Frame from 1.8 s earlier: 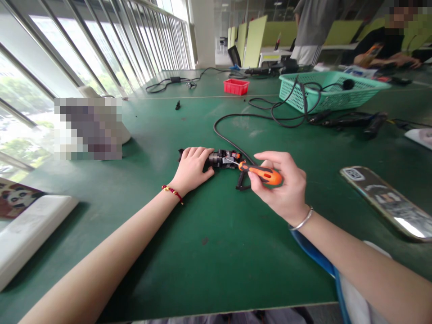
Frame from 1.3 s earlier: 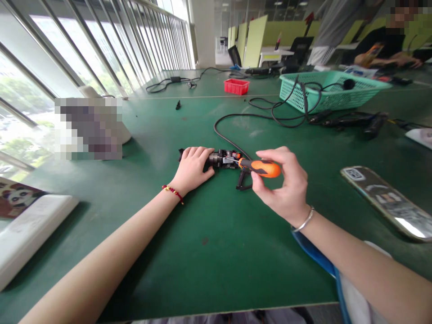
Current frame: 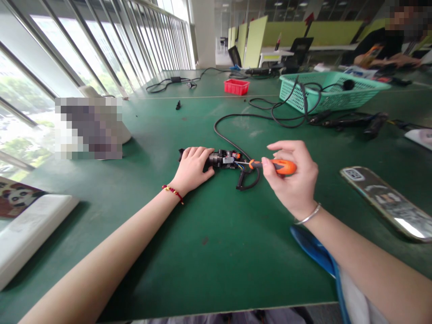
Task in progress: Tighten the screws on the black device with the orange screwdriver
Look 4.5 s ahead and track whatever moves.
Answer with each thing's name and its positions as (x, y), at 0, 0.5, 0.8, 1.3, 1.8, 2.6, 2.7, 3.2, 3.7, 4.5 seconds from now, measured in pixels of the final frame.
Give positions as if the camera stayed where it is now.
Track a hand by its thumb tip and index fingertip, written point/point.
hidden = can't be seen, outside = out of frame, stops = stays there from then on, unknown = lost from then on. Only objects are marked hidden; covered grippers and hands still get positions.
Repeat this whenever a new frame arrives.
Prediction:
right hand: (262, 161)/(268, 152) (260, 163)/(265, 157) (259, 164)/(266, 154) (258, 166)/(262, 160) (259, 168)/(267, 148) (262, 167)/(271, 144) (259, 167)/(264, 154) (257, 167)/(262, 158) (260, 168)/(265, 151) (261, 167)/(265, 153)

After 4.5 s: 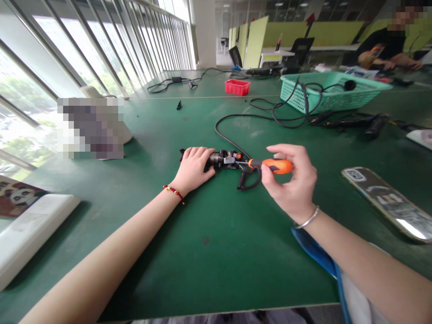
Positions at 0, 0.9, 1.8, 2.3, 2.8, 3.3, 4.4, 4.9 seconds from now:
right hand: (262, 167)/(266, 153) (263, 169)/(269, 147) (262, 167)/(265, 153) (260, 166)/(263, 159) (261, 166)/(264, 158) (261, 169)/(273, 144) (258, 166)/(263, 158) (260, 166)/(267, 152)

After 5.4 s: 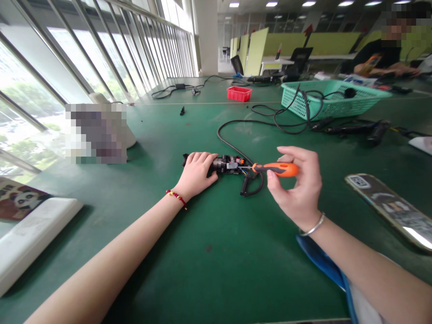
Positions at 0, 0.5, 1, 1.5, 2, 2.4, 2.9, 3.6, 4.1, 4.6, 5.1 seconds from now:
orange screwdriver: (271, 169) (269, 168) (271, 168) (269, 178) (267, 175) (267, 176) (269, 172) (266, 168) (266, 171) (266, 178) (265, 173)
right hand: (267, 173)/(277, 152) (266, 175)/(275, 154) (267, 173)/(273, 156) (266, 174)/(266, 182) (262, 175)/(265, 171) (260, 174)/(263, 170) (267, 168)/(267, 161) (265, 178)/(272, 156) (263, 177)/(267, 161) (261, 176)/(263, 171) (261, 178)/(265, 163)

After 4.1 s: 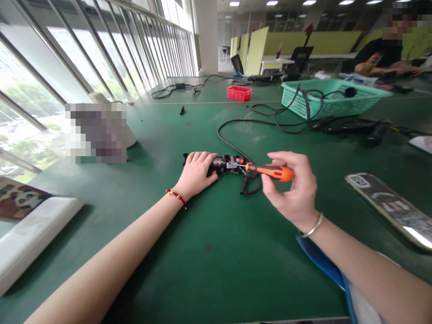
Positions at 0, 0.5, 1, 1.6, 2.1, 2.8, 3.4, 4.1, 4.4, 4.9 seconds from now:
right hand: (262, 177)/(267, 161) (261, 176)/(262, 170) (261, 178)/(264, 163) (259, 178)/(259, 169) (258, 176)/(260, 169) (260, 177)/(268, 155) (257, 176)/(261, 166) (255, 176)/(258, 175) (258, 177)/(261, 165) (258, 176)/(264, 160)

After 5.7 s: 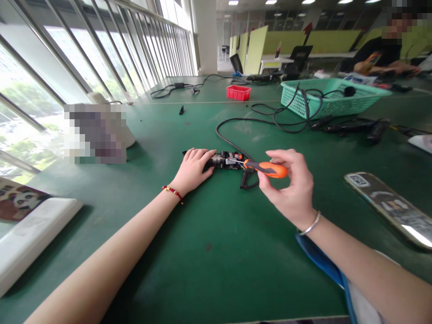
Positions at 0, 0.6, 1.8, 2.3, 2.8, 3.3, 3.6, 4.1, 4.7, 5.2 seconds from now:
orange screwdriver: (262, 167) (262, 180) (270, 168) (270, 169) (263, 178) (234, 205) (235, 201) (234, 199) (234, 193) (258, 157)
black corded device: (216, 160) (216, 161) (215, 161) (216, 161) (216, 160) (207, 161) (182, 154) (139, 142) (148, 142) (214, 165)
left hand: (213, 167)/(216, 152) (212, 166)/(216, 152) (213, 167)/(215, 152) (213, 167)/(215, 152) (216, 165)/(216, 152) (209, 165)/(200, 144) (187, 157)/(177, 156) (148, 151)/(125, 141) (153, 150)/(139, 140) (216, 174)/(210, 168)
right hand: (259, 174)/(264, 159) (263, 175)/(261, 181) (265, 166)/(268, 159) (263, 167)/(265, 164) (253, 180)/(253, 182) (233, 219)/(230, 216) (235, 214)/(229, 212) (235, 213)/(229, 211) (236, 206)/(230, 204) (252, 173)/(248, 161)

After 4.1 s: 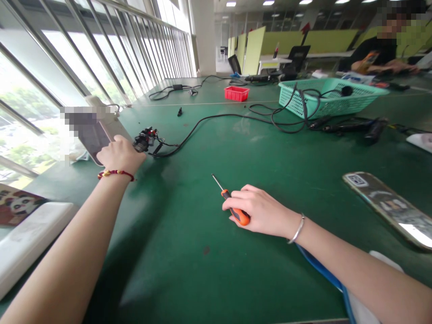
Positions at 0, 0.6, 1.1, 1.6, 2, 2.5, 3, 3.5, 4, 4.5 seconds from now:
orange screwdriver: (232, 202) (231, 196) (255, 159) (249, 166) (249, 166) (246, 168) (239, 171) (239, 172) (239, 171) (244, 170)
black corded device: (136, 145) (145, 145) (212, 167) (214, 161) (214, 163) (213, 162) (208, 160) stops
left hand: (146, 154)/(122, 145) (151, 153)/(136, 143) (213, 176)/(208, 170) (177, 156)/(184, 147) (172, 163)/(178, 165) (219, 184)/(222, 184) (221, 176)/(226, 175) (217, 163)/(220, 161) (218, 168)/(220, 165) (229, 183)/(232, 181)
right hand: (232, 216)/(226, 214) (233, 209)/(227, 207) (249, 175)/(244, 163) (249, 181)/(242, 172) (248, 184)/(242, 174) (243, 187)/(238, 175) (240, 194)/(231, 180) (240, 194)/(231, 180) (241, 193)/(232, 180) (245, 189)/(236, 177)

